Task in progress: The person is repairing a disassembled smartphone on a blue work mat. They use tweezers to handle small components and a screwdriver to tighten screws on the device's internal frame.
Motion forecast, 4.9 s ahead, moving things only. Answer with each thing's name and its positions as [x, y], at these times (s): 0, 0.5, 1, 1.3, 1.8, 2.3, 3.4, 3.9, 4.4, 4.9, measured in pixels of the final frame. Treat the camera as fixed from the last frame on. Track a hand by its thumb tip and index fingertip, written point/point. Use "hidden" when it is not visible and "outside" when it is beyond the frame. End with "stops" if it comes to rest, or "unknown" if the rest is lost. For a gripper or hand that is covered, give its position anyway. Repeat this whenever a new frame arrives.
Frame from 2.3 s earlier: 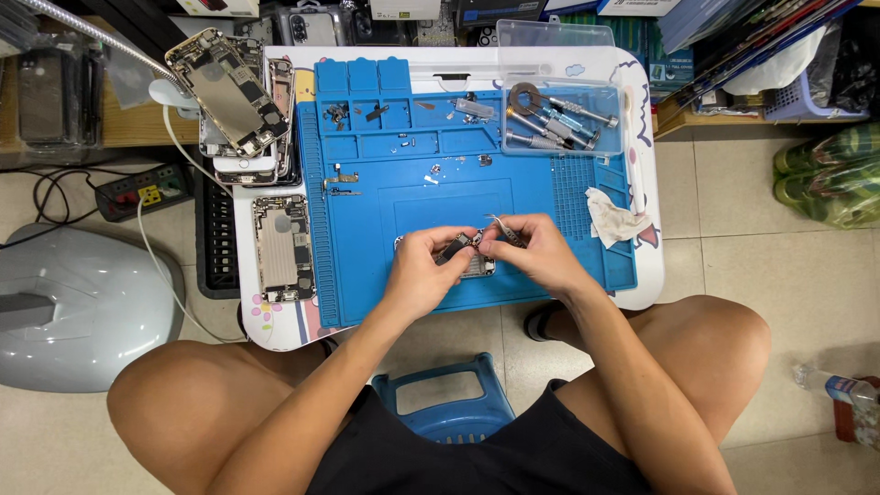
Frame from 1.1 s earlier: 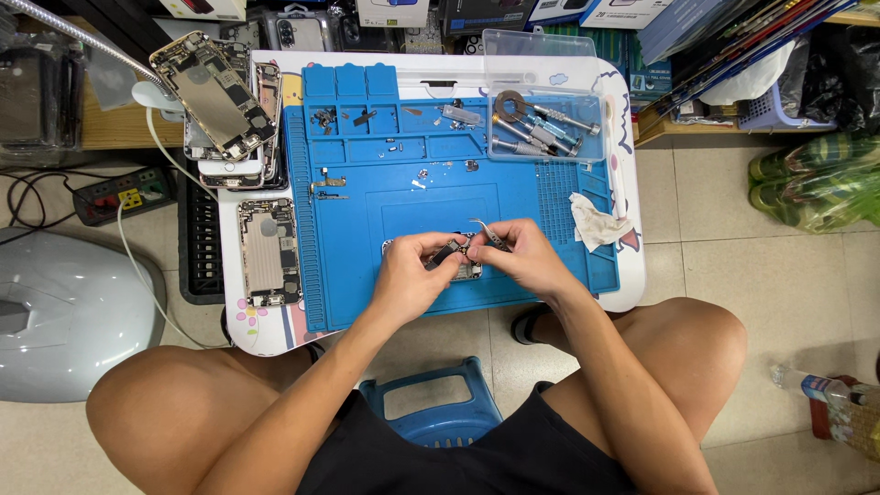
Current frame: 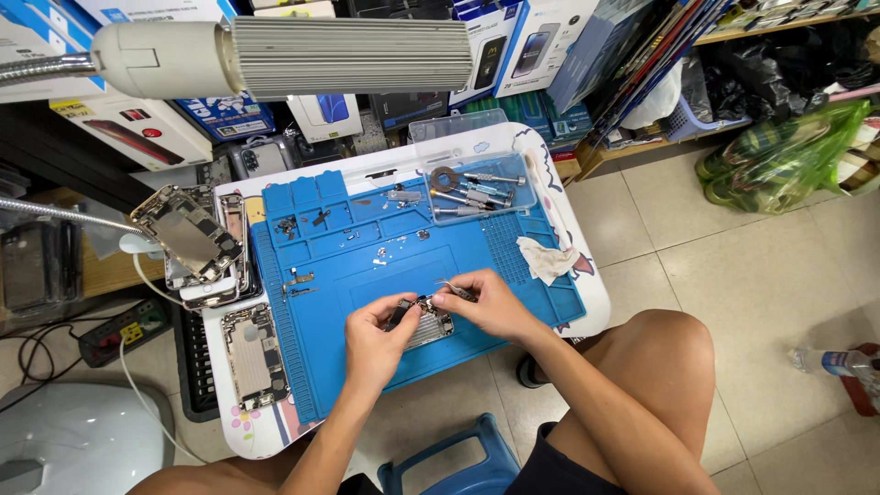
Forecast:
left hand: [418, 311]/[419, 294] [420, 312]/[418, 294] [418, 306]/[417, 292] [418, 307]/[418, 297] [411, 308]/[418, 318] [422, 306]/[427, 319] [415, 302]/[423, 306] [419, 305]/[426, 308] stops

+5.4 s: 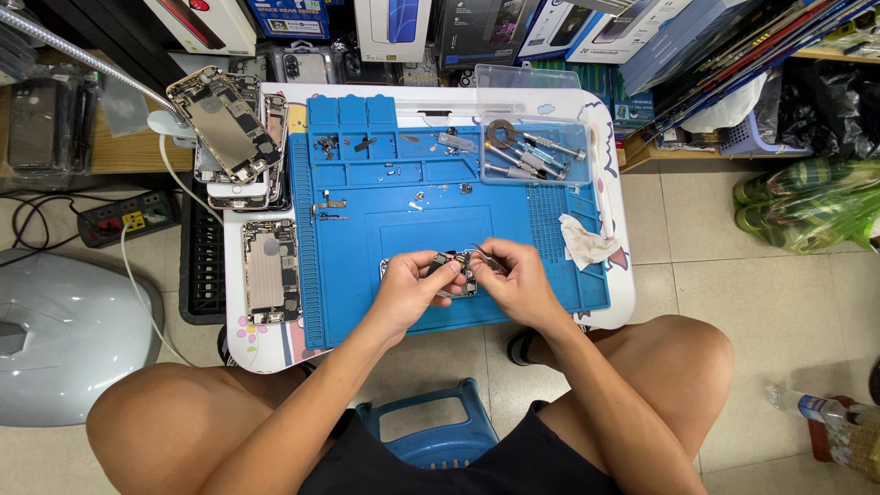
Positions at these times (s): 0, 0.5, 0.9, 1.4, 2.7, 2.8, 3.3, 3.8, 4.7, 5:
curved metal tweezers: [491, 261] [494, 261] [497, 258] [493, 259] [491, 251] [496, 235] [542, 243] [532, 247] stops
phone logic board: [439, 264] [441, 265] [442, 264] [440, 266] [439, 258] [434, 254] [425, 245] [437, 259] [494, 231] [485, 232]
left hand: [460, 267]/[464, 263] [461, 264]/[466, 257] [463, 266]/[467, 266] [463, 269]/[464, 267] [454, 252]/[464, 250] [449, 248]/[457, 244] [438, 239]/[446, 244] [429, 238]/[452, 229] [426, 308]/[434, 262] [417, 307]/[424, 268]
right hand: [472, 262]/[472, 273] [473, 263]/[473, 273] [475, 263]/[474, 272] [473, 265]/[473, 274] [474, 250]/[472, 262] [496, 233]/[480, 236] [540, 245]/[539, 235] [462, 285]/[458, 272] [507, 246]/[505, 247] [490, 262]/[488, 259]

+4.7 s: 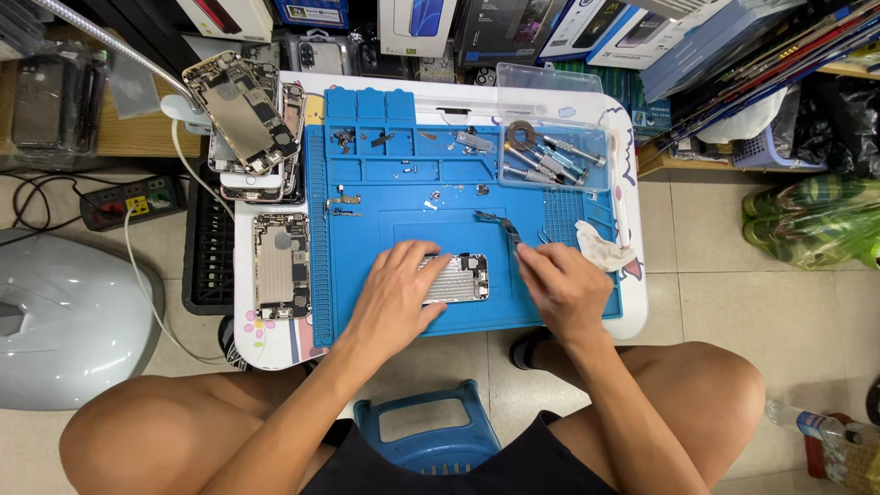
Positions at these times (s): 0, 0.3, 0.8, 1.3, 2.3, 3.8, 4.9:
curved metal tweezers: [547, 241] [547, 241] [547, 241] [547, 241] [555, 250] [501, 230] [403, 194]
left hand: [437, 309]/[447, 262] [428, 307]/[436, 268] [417, 308]/[430, 273] [418, 308]/[432, 274] [429, 291]/[435, 259] [332, 233]/[331, 224] [418, 299]/[422, 262]
right hand: [523, 250]/[521, 251] [503, 265]/[502, 262] [515, 278]/[506, 265] [516, 277]/[503, 263] [554, 254]/[558, 248] [500, 230]/[502, 224] [439, 189]/[434, 185]

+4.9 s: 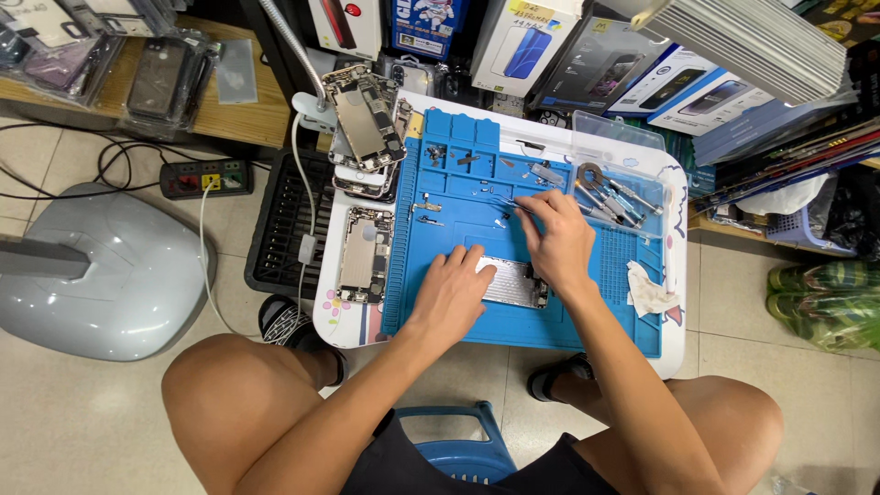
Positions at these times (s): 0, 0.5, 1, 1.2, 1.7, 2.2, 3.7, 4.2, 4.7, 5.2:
curved metal tweezers: [517, 206] [505, 194] [542, 251] [556, 282] [541, 293] hidden hidden hidden hidden hidden
left hand: [477, 307]/[488, 274] [474, 305]/[487, 275] [484, 277]/[488, 260] [504, 286]/[516, 269] [470, 299]/[490, 271] [470, 297]/[502, 272] [472, 295]/[507, 268] stops
right hand: [519, 210]/[516, 205] [513, 198]/[508, 196] [546, 253]/[540, 246] [561, 282]/[555, 277] [551, 293]/[545, 293] [529, 299]/[523, 303] stops

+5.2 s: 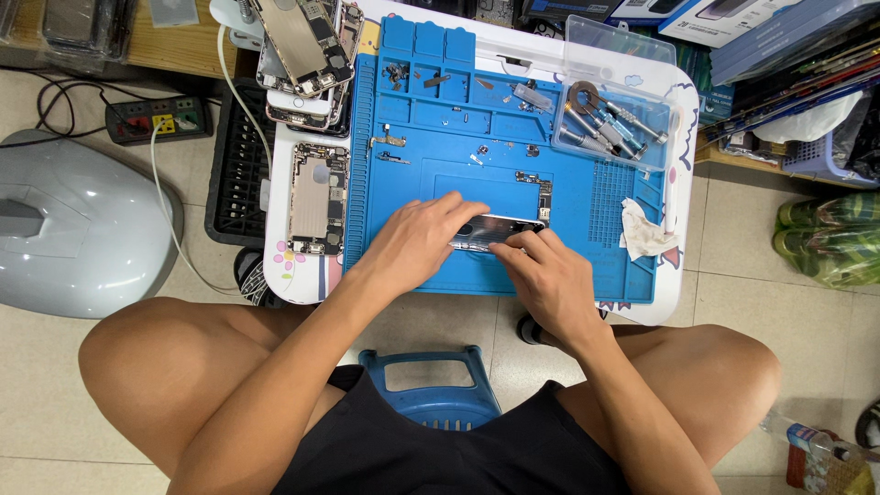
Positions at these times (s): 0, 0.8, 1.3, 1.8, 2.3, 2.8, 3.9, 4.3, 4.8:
curved metal tweezers: hidden hidden [544, 214] [492, 134] [490, 127] [491, 131] [526, 236] [529, 237] [518, 238]
left hand: [445, 247]/[483, 209] [444, 247]/[482, 208] [445, 245]/[466, 192] [448, 249]/[461, 199] [447, 251]/[458, 200] [447, 250]/[460, 198] [495, 224]/[502, 225] [494, 226]/[507, 228] [487, 227]/[497, 227]
right hand: [507, 251]/[498, 253] [508, 251]/[501, 251] [548, 214]/[535, 217] [500, 137]/[498, 135] [494, 128]/[494, 128] [491, 134]/[491, 131] [539, 242]/[530, 237] [539, 239]/[534, 233] [531, 240]/[524, 236]

